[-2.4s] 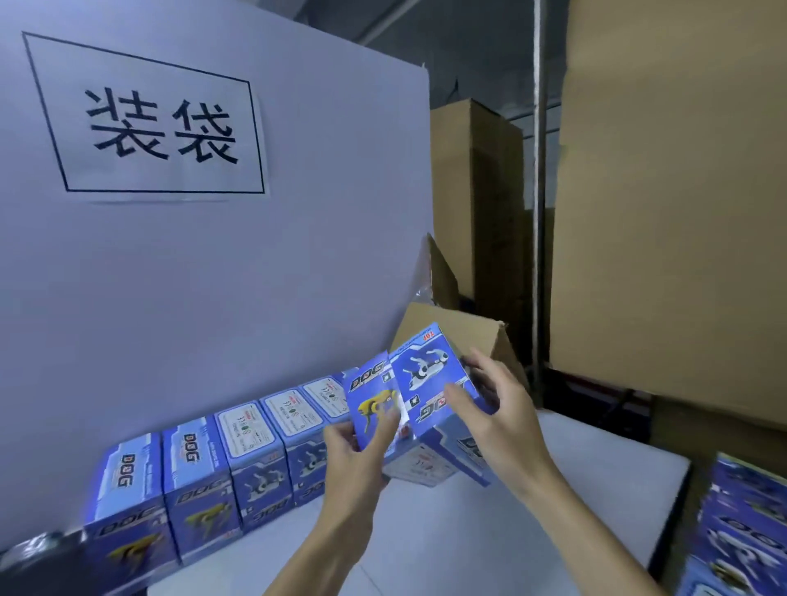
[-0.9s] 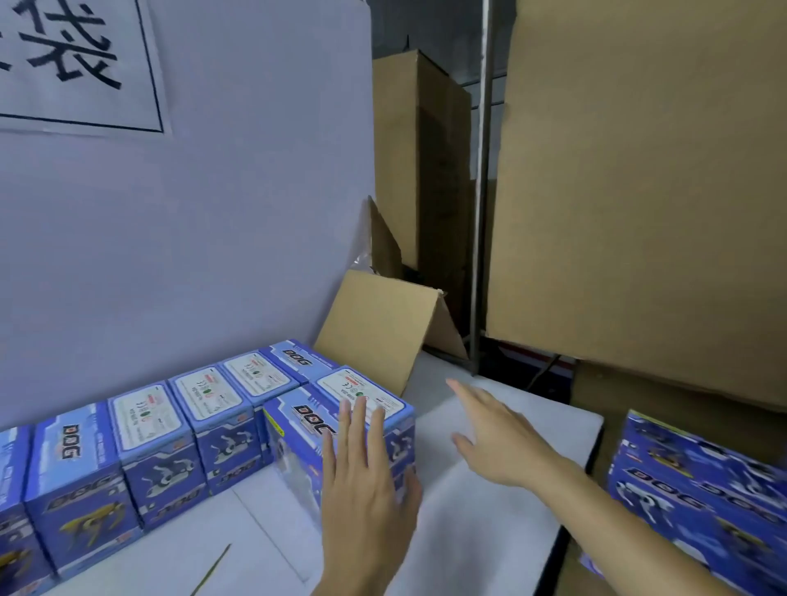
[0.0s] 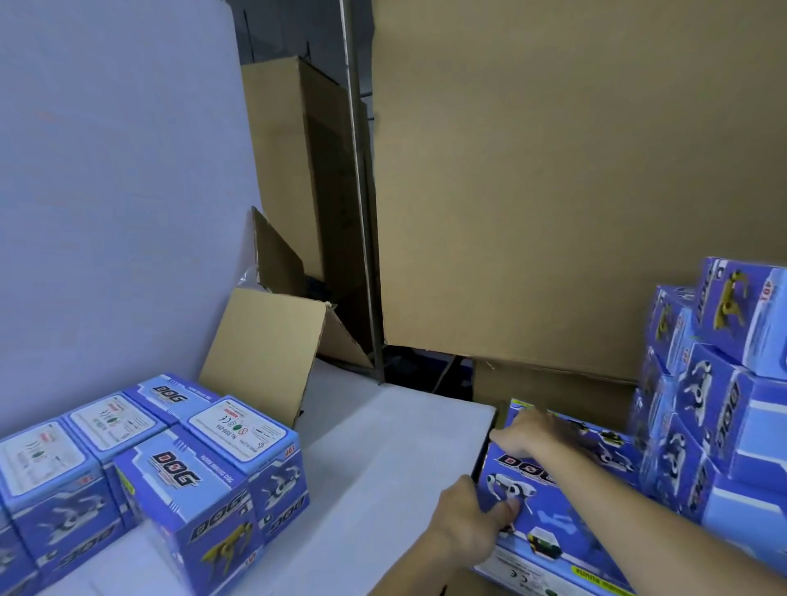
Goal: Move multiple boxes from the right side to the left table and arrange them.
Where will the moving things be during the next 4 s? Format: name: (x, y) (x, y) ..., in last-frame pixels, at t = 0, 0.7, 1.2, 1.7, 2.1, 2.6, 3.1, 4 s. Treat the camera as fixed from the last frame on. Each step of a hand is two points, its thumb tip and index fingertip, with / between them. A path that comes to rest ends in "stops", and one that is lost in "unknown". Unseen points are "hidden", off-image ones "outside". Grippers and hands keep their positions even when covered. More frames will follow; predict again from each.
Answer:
blue DOG toy box: (547, 535) (398, 466) (423, 472) (395, 403) (63, 398) hidden outside outside
blue DOG toy box: (588, 445) (533, 478) (514, 482) (467, 422) (252, 370) outside outside (88, 548)
left hand: (517, 491)/(488, 495) (384, 398)/(357, 405) (456, 390)/(413, 399) (425, 346)/(384, 354) (214, 356)/(165, 288) outside outside (168, 547)/(165, 520)
right hand: (490, 432)/(533, 427) (491, 411)/(514, 426) (497, 420)/(511, 423) (462, 363)/(461, 368) (280, 353)/(326, 265) outside outside/(69, 553) (252, 460)/(237, 441)

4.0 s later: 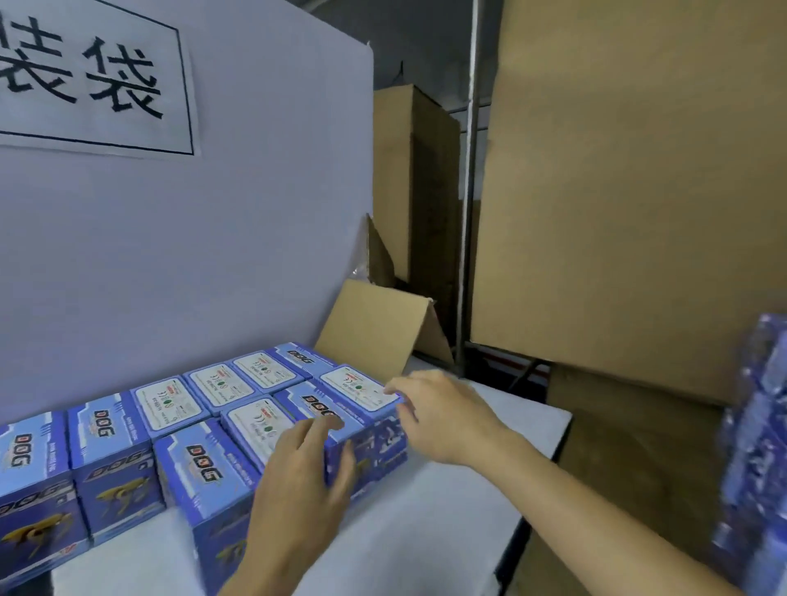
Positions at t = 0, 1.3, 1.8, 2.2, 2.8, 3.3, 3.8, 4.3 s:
blue DOG toy box: hidden outside (574, 305) (220, 310) outside outside (7, 595) (13, 563)
blue DOG toy box: hidden outside (632, 222) (282, 252) (37, 480) (108, 536) (122, 530) (119, 528)
left hand: (346, 446)/(342, 429) outside (574, 268)/(493, 260) (239, 293)/(201, 295) outside outside outside (136, 565)/(82, 489)
right hand: (400, 400)/(384, 387) outside (605, 195)/(623, 216) (273, 255)/(318, 168) (12, 512)/(53, 408) (106, 584)/(133, 509) (144, 565)/(117, 523) (165, 530)/(137, 466)

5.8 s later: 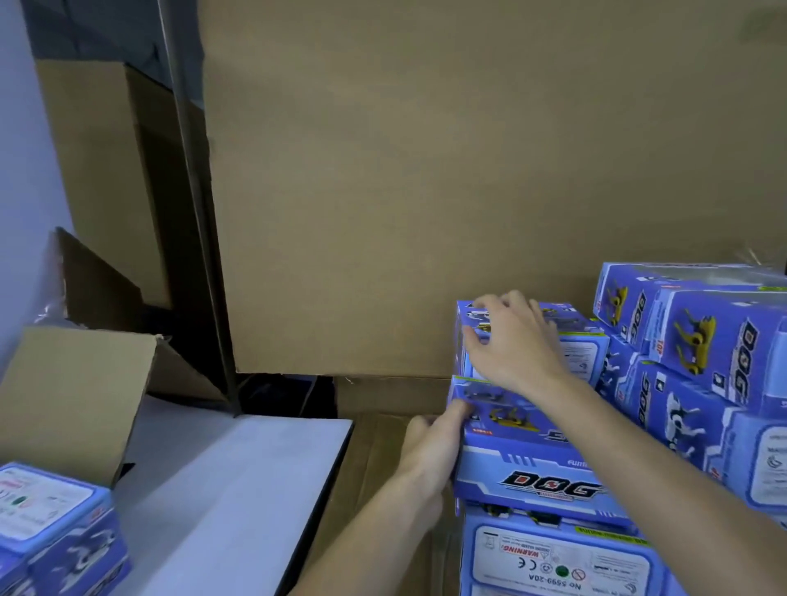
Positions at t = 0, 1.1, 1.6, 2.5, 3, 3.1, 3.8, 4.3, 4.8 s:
blue DOG toy box: (535, 455) (459, 472) (371, 464) outside outside outside outside stops
blue DOG toy box: (539, 342) (447, 393) (380, 372) outside outside outside outside stops
blue DOG toy box: (559, 555) (559, 555) (559, 555) (559, 555) (559, 555) (559, 555) (559, 555) (559, 555) (459, 504)
blue DOG toy box: hidden hidden (499, 396) (499, 396) (499, 396) (499, 396) (499, 396) (523, 390) (496, 394)
left hand: (480, 404)/(458, 425) (384, 425)/(415, 443) (287, 411)/(274, 398) outside outside outside (155, 482)/(160, 454) (479, 437)/(439, 451) (437, 476)/(436, 485)
right hand: (464, 325)/(474, 307) (396, 294)/(419, 295) (384, 316)/(409, 302) outside outside outside (269, 375)/(267, 358) (452, 392)/(490, 355) (452, 365)/(475, 371)

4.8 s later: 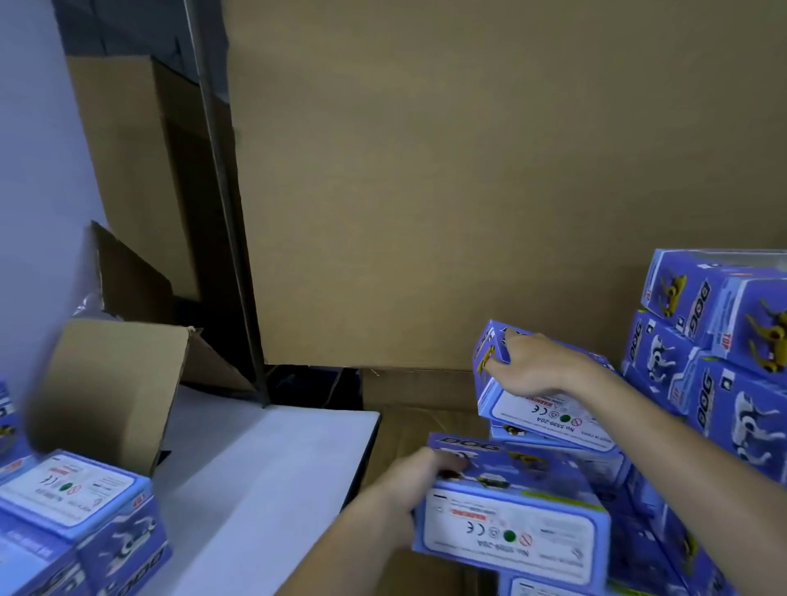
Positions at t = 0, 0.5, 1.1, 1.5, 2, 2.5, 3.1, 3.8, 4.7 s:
blue DOG toy box: (510, 510) (403, 501) outside hidden outside outside outside stops
blue DOG toy box: (541, 391) (434, 421) outside outside outside outside outside stops
blue DOG toy box: (547, 587) (547, 587) (547, 587) (547, 587) (547, 587) (547, 587) (547, 587) (547, 587) (453, 549)
blue DOG toy box: (590, 462) (590, 462) (590, 462) (590, 462) (590, 462) (590, 462) (590, 462) (590, 462) (496, 449)
left hand: (474, 474)/(472, 483) (379, 462)/(352, 456) outside unknown
right hand: (487, 359)/(512, 366) (378, 395)/(400, 364) outside/(71, 222) outside outside outside outside (466, 378)/(499, 371) (439, 388)/(476, 407)

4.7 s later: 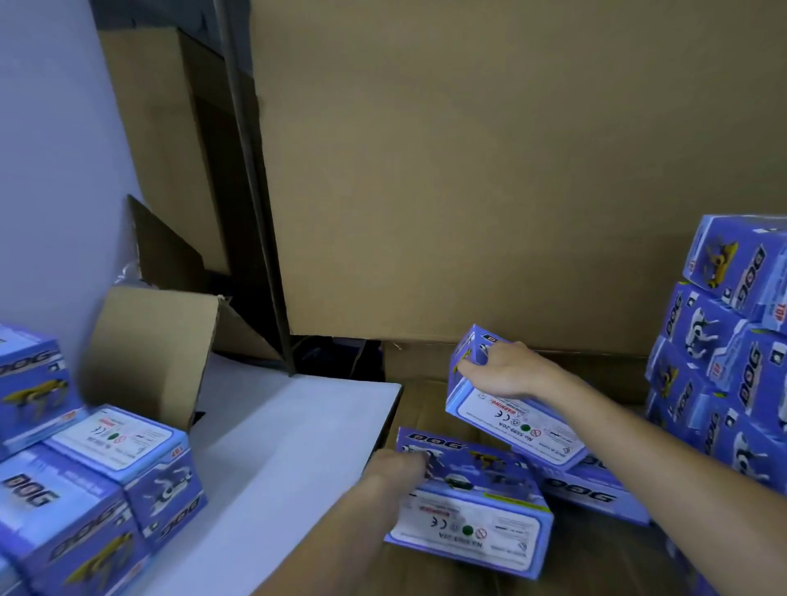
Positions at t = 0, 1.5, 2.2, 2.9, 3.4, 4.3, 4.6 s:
blue DOG toy box: (470, 504) outside hidden hidden hidden hidden hidden
blue DOG toy box: (516, 403) (100, 305) hidden outside outside hidden hidden
left hand: (430, 459)/(426, 474) (14, 267)/outside unknown
right hand: (461, 359)/(498, 377) (126, 294)/(161, 221) unknown

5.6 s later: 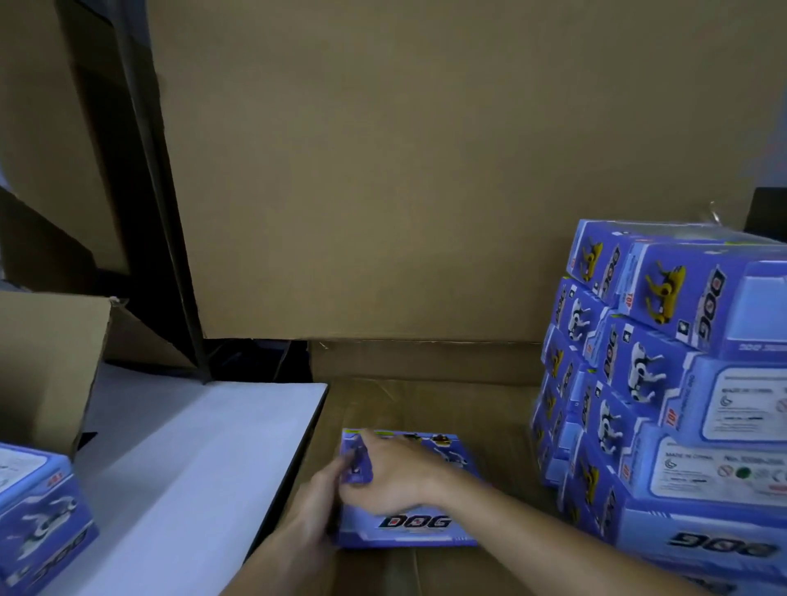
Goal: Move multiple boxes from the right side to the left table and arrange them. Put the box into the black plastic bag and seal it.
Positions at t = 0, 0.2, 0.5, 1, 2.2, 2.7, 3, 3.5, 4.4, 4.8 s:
blue DOG toy box: (408, 492) (426, 496) (437, 428) (483, 391) outside outside outside outside outside outside
blue DOG toy box: (703, 295) (703, 295) (703, 295) outside outside outside outside outside outside hidden
left hand: (360, 452)/(384, 472) (382, 458)/(394, 488) (381, 408)/(398, 426) (422, 367)/(417, 388) outside outside outside outside unknown
right hand: (341, 485)/(366, 430) (364, 379)/(397, 339) (527, 243)/(578, 204) (673, 316)/(663, 268) outside outside outside outside unknown

